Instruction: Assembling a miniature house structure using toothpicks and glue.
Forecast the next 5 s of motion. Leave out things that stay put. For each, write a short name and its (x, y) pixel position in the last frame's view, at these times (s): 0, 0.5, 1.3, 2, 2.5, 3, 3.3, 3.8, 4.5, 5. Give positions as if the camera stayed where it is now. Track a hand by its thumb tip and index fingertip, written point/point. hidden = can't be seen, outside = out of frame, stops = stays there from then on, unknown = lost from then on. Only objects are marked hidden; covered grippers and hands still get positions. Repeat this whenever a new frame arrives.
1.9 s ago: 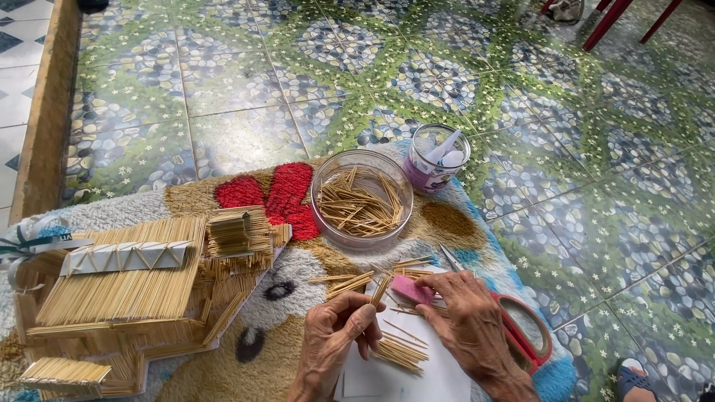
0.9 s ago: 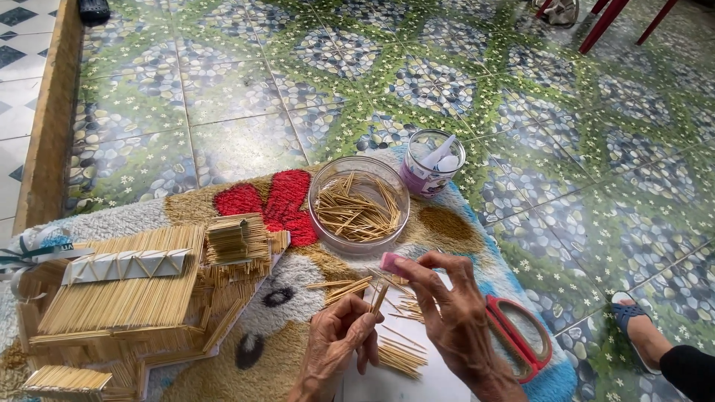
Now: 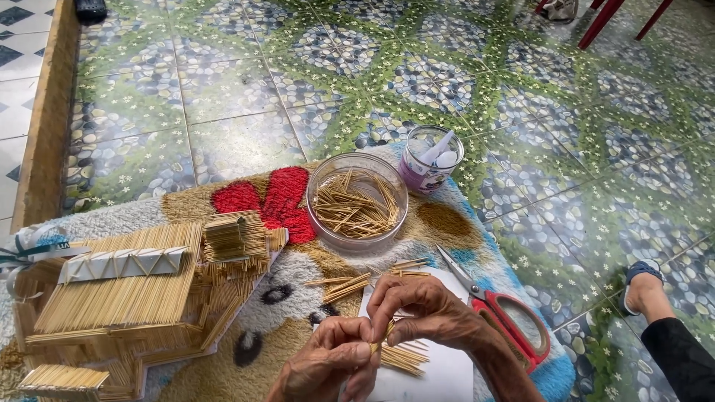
pink rectangular block: (408, 295) (413, 299) (382, 294) (413, 280) (421, 288) (430, 296) hidden hidden hidden (417, 285)
small bunch of toothpicks: (377, 339) (373, 307) (367, 307) (370, 290) (374, 294) (374, 292) (375, 295) (380, 299) (378, 312) (375, 298)
left hand: (365, 348)/(364, 353) (379, 322)/(382, 313) (367, 310)/(378, 307) (369, 310)/(379, 310) (378, 317)/(379, 319) (377, 315)/(379, 314) (381, 317)/(378, 318) (383, 321)/(382, 323) (383, 325)/(392, 314) (375, 319)/(377, 314)
right hand: (388, 343)/(384, 333) (374, 300)/(373, 294) (386, 315)/(380, 284) (412, 293)/(407, 268) (378, 310)/(381, 307) (398, 294)/(395, 292) (380, 306)/(383, 304) (394, 299)/(393, 295) (383, 304)/(376, 304) (423, 300)/(418, 271)

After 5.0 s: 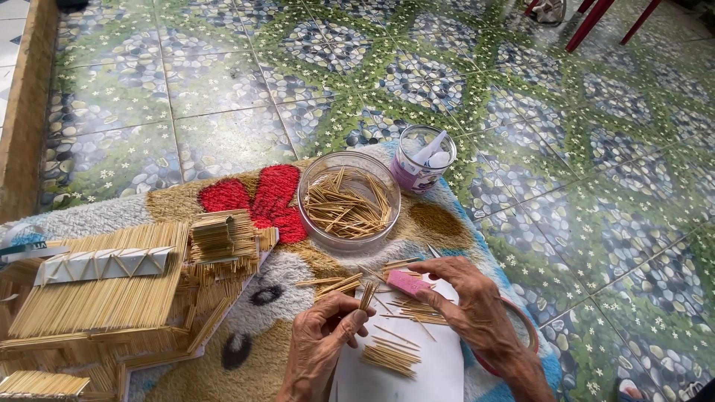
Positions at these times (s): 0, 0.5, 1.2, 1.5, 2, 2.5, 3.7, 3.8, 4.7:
pink rectangular block: (408, 284) (369, 296) (419, 288) (421, 285) (421, 285) (421, 285) (443, 268) (446, 265) hidden
small bunch of toothpicks: (366, 297) (358, 309) hidden hidden hidden hidden hidden hidden hidden
single toothpick: hidden hidden (395, 333) (395, 333) (401, 331) (412, 309) hidden hidden hidden
left hand: (365, 318)/(368, 314) (363, 315)/(368, 311) (365, 317)/(371, 312) (375, 328)/(383, 323) (381, 323)/(381, 321) (389, 336)/(394, 332) (400, 346)/(393, 348) stops
right hand: (415, 299)/(410, 270) (379, 313)/(372, 293) (424, 305)/(422, 272) (402, 332)/(403, 325) (406, 358)/(406, 344) (435, 317)/(434, 308) (446, 285)/(450, 266) (448, 281)/(452, 263) (401, 283)/(406, 278)

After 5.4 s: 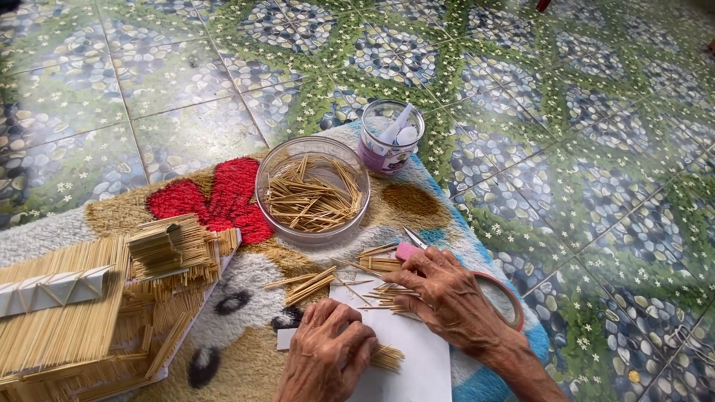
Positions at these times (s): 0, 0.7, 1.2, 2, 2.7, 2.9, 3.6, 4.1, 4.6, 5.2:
small bunch of toothpicks: (387, 297) (388, 303) (393, 302) (395, 298) (345, 314) (346, 302) (334, 301) (333, 310) (349, 311) (351, 304)
left hand: (374, 340)/(368, 343) (371, 340)/(367, 341) (364, 331)/(365, 333) (355, 325)/(358, 322) (338, 320)/(338, 303) (347, 331)/(342, 298) (338, 325)/(341, 317) (335, 327)/(338, 317) (350, 331)/(350, 317) (347, 329)/(344, 314)
right hand: (396, 303)/(385, 278) (401, 307)/(404, 302) (401, 300)/(403, 295) (403, 299)/(405, 293) (349, 328)/(351, 321) (341, 312)/(345, 311) (343, 307)/(340, 253) (336, 317)/(328, 277) (348, 308)/(347, 302) (366, 295)/(363, 285)

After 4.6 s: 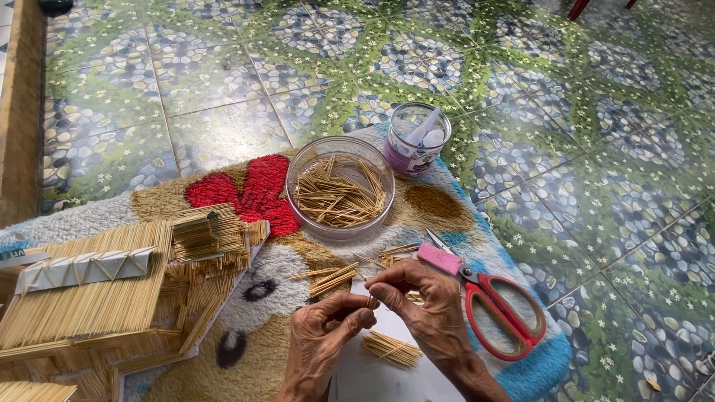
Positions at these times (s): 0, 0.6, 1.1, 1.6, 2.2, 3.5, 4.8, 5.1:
small bunch of toothpicks: (372, 300) (375, 294) (343, 291) (361, 301) (367, 302) (368, 304) (367, 314) (367, 311)
left hand: (373, 319)/(373, 307) (370, 317)/(367, 304) (347, 303)/(345, 297) (369, 318)/(364, 311) (376, 323)/(371, 314) (374, 323)/(370, 322) stops
right hand: (372, 296)/(372, 291) (390, 285)/(387, 276) (358, 312)/(363, 309) (367, 308)/(366, 297) (371, 311)/(373, 302) (372, 307)/(375, 300) stops

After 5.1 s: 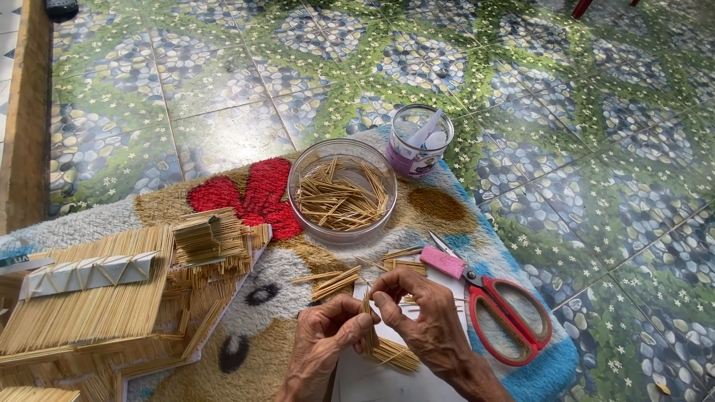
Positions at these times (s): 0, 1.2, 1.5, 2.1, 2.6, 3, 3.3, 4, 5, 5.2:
small bunch of toothpicks: (368, 313) (369, 328) (373, 326) (370, 318) (372, 309) (371, 310) (371, 313) (371, 306) (369, 306) (365, 307)
right hand: (375, 305)/(375, 299) (382, 319)/(382, 314) (382, 306)/(386, 301) (378, 307)/(377, 306) (379, 306)/(380, 302) (379, 304)/(379, 303) (381, 307)/(380, 303) (376, 307)/(379, 302) (377, 304)/(375, 297) (382, 300)/(379, 297)

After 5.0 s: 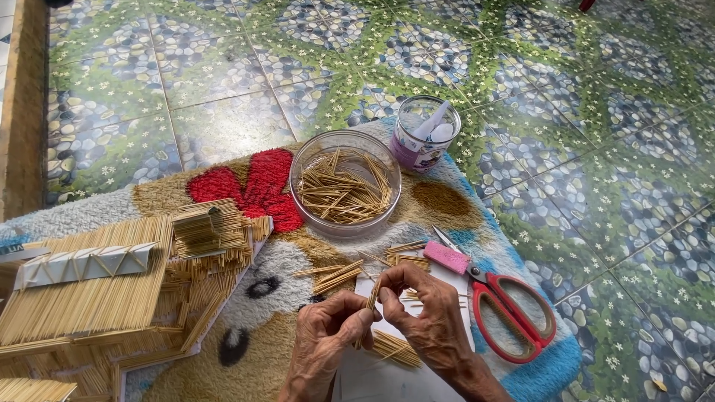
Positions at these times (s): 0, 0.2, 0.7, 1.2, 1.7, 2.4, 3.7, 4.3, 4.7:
pink rectangular block: (446, 257) (446, 257) (446, 257) (446, 257) (446, 257) (446, 257) (383, 286) (365, 263) (363, 293)
small bunch of toothpicks: (372, 301) (368, 302) (374, 301) (375, 299) (366, 293) (375, 294) (357, 281) (358, 285) (347, 308)
left hand: (371, 320)/(377, 320) (367, 318)/(375, 320) (375, 320)/(377, 315) (374, 314)/(377, 306) (366, 310)/(366, 312) (376, 318)/(373, 311) (358, 303)/(361, 297) (360, 309)/(358, 305) (355, 308)/(356, 302)
right hand: (380, 299)/(378, 292) (385, 296)/(382, 293) (383, 295)/(383, 284) (378, 297)/(380, 292) (372, 304)/(367, 263) (383, 297)/(377, 284) (390, 303)/(386, 276) (383, 278)/(371, 261) (371, 310)/(348, 297)

